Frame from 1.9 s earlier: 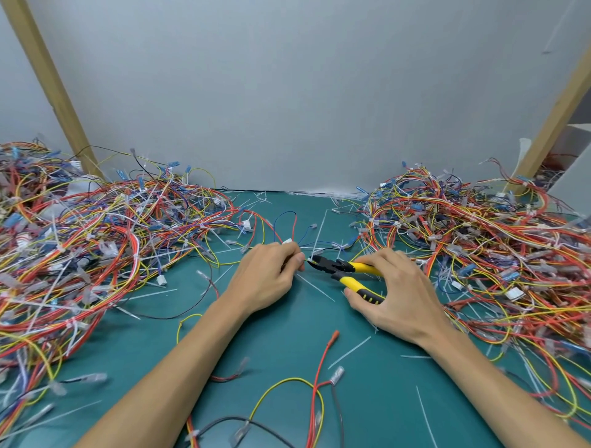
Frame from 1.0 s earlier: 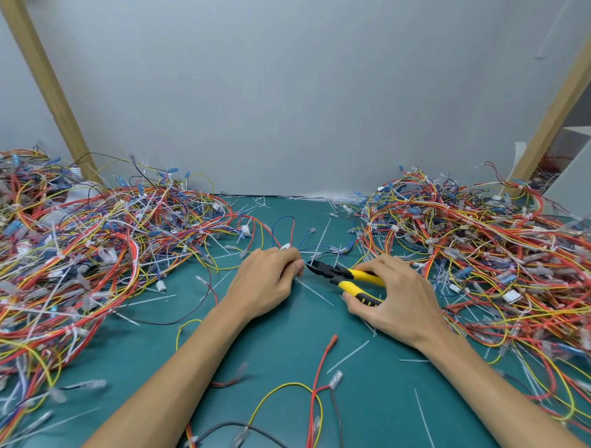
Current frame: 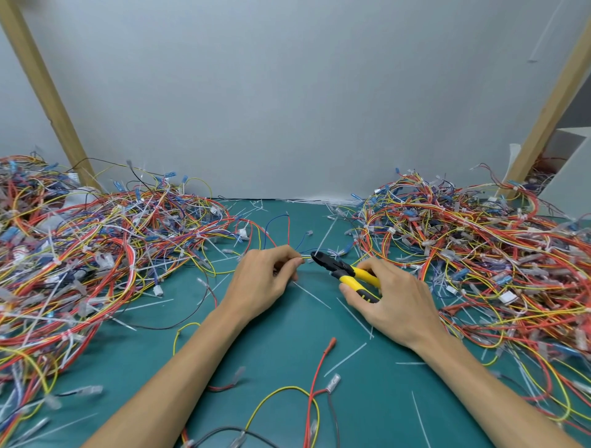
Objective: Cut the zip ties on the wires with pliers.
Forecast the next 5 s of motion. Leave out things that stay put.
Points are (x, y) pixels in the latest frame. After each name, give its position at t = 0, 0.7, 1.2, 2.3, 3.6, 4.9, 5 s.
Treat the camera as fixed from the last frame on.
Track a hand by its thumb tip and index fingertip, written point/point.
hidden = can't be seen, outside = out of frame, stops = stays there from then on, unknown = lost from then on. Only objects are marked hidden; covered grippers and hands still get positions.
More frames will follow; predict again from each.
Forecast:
left hand: (298, 258)/(300, 267) (300, 261)/(303, 268) (300, 261)/(302, 268) (303, 263)/(303, 270) (302, 261)/(300, 277) stops

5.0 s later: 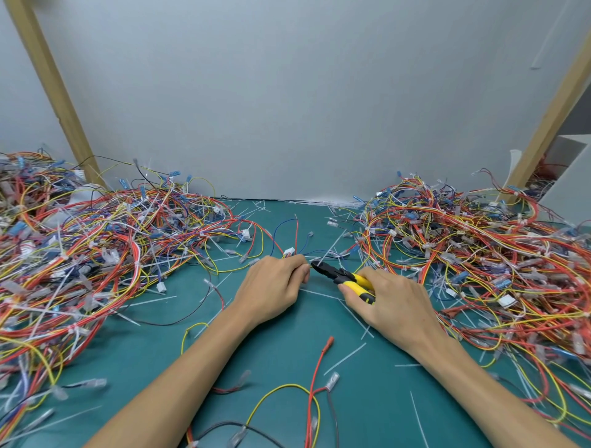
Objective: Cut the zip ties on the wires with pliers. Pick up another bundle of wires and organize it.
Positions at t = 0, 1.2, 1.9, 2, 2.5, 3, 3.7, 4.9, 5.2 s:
yellow and black cutting pliers: (344, 278) (335, 301) (345, 306) stops
multicolored zip-tied wire harness: (203, 326) (224, 339) (220, 332) (236, 334) (263, 340) (311, 324) (311, 331) (320, 330) (322, 329)
left hand: (303, 264)/(301, 281) (302, 251)/(307, 258) (272, 272)/(254, 284) (281, 283)/(259, 283) (289, 283)/(282, 284) (328, 222)/(335, 213) (321, 245)/(324, 228) (312, 238)/(329, 230) (308, 236)/(330, 228)
right hand: (343, 287)/(361, 289) (337, 314)/(339, 287) (368, 271)/(362, 279) (368, 274)/(361, 278) (369, 278)/(359, 274) (320, 266)/(364, 200) (307, 299)/(313, 260) (324, 293)/(319, 251) (325, 292)/(319, 250)

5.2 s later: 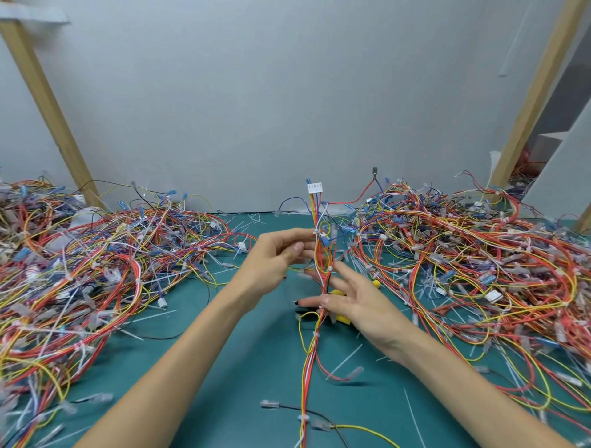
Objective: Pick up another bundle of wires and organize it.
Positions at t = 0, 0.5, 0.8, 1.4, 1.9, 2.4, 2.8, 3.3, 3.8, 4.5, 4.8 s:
multicolored zip-tied wire harness: (316, 333) (325, 321) (334, 303) (335, 286) (340, 265) (393, 236) (488, 188) (420, 251) (419, 256) hidden hidden
left hand: (299, 245)/(320, 236) (281, 258)/(294, 267) (319, 295)/(336, 300) (320, 317)/(344, 310) (316, 281)/(331, 274) (322, 300)/(340, 293) (316, 294)/(332, 285) (309, 292)/(320, 280) (300, 283)/(312, 273) (286, 274)/(296, 271) (201, 219)/(197, 226)
right hand: (318, 297)/(311, 258) (325, 285)/(322, 249) (340, 256)/(338, 227) (357, 244)/(359, 214) (378, 228)/(383, 203) (411, 177)/(416, 142) (477, 115)/(448, 80) (424, 227)/(419, 208) (358, 246)/(361, 233) (307, 283)/(309, 286) (307, 282)/(306, 282)

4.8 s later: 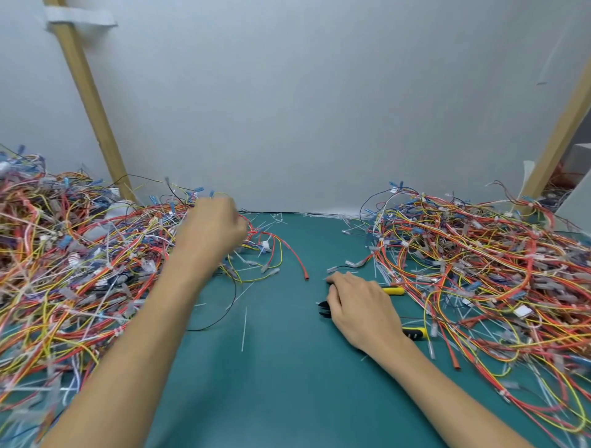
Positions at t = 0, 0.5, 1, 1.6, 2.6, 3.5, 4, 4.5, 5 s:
multicolored zip-tied wire harness: hidden (171, 270) (184, 284) (229, 286) (304, 287) (338, 291) (332, 293) (339, 297) (330, 268)
left hand: (232, 217)/(228, 224) (148, 248)/(145, 249) (193, 212)/(200, 202) (317, 216)/(323, 203) (333, 236)/(351, 218) (336, 258)/(347, 257) (338, 278)/(355, 280) (361, 281)/(370, 282) (342, 244)/(346, 236)
right hand: (332, 284)/(329, 284) (332, 284)/(327, 280) (331, 284)/(328, 281) (332, 275)/(324, 271) (349, 241)/(346, 237) (376, 228)/(367, 218) (380, 226)/(374, 214) (381, 225)/(373, 215) (389, 220)/(343, 241)

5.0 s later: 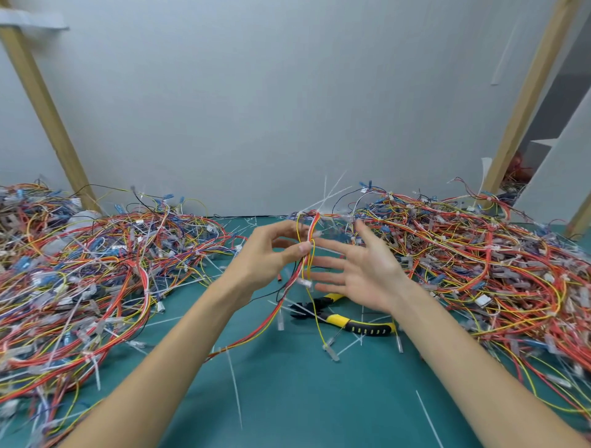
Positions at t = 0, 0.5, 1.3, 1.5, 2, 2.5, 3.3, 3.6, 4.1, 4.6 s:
multicolored zip-tied wire harness: (297, 270) (296, 267) (342, 277) (345, 276) (361, 269) (367, 265) (397, 272) (374, 299) (335, 311) (343, 232)
left hand: (308, 245)/(313, 237) (302, 233)/(314, 236) (311, 316)/(321, 324) (309, 328)/(325, 327) (307, 301)/(324, 302) (298, 297)/(312, 309) (275, 223)/(305, 251) (261, 223)/(299, 242) (291, 226)/(302, 223) (270, 209)/(281, 208)
right hand: (355, 219)/(311, 242) (306, 243)/(298, 237) (351, 221)/(332, 212) (350, 221)/(330, 212) (353, 215)/(330, 210) (359, 211)/(336, 203) (353, 214)/(330, 215) (322, 275)/(302, 283) (321, 299)/(310, 307) (350, 219)/(350, 210)

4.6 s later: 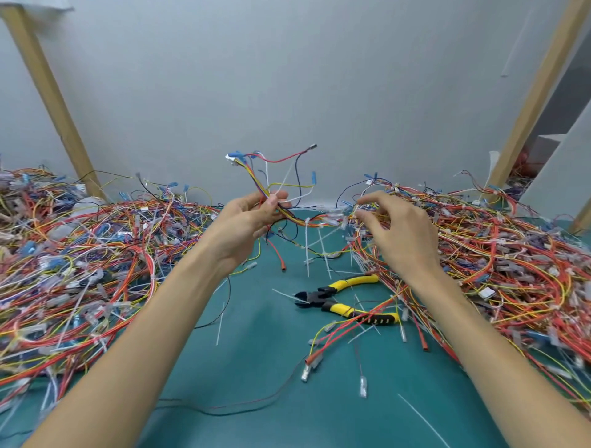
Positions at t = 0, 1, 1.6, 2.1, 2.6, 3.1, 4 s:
multicolored zip-tied wire harness: (349, 222) (338, 259) (332, 261) (328, 260) (340, 186) (316, 183) (319, 181)
left hand: (277, 198)/(288, 196) (276, 199)/(284, 193) (268, 191)/(281, 188) (266, 187)/(281, 182) (240, 162)/(247, 151) (210, 142)/(215, 135) (236, 146)/(246, 142)
right hand: (357, 209)/(357, 200) (299, 339)/(314, 333) (327, 293)/(358, 309) (333, 279)/(327, 243) (366, 200)/(363, 192) (367, 205)/(380, 224) (391, 195)/(403, 182)

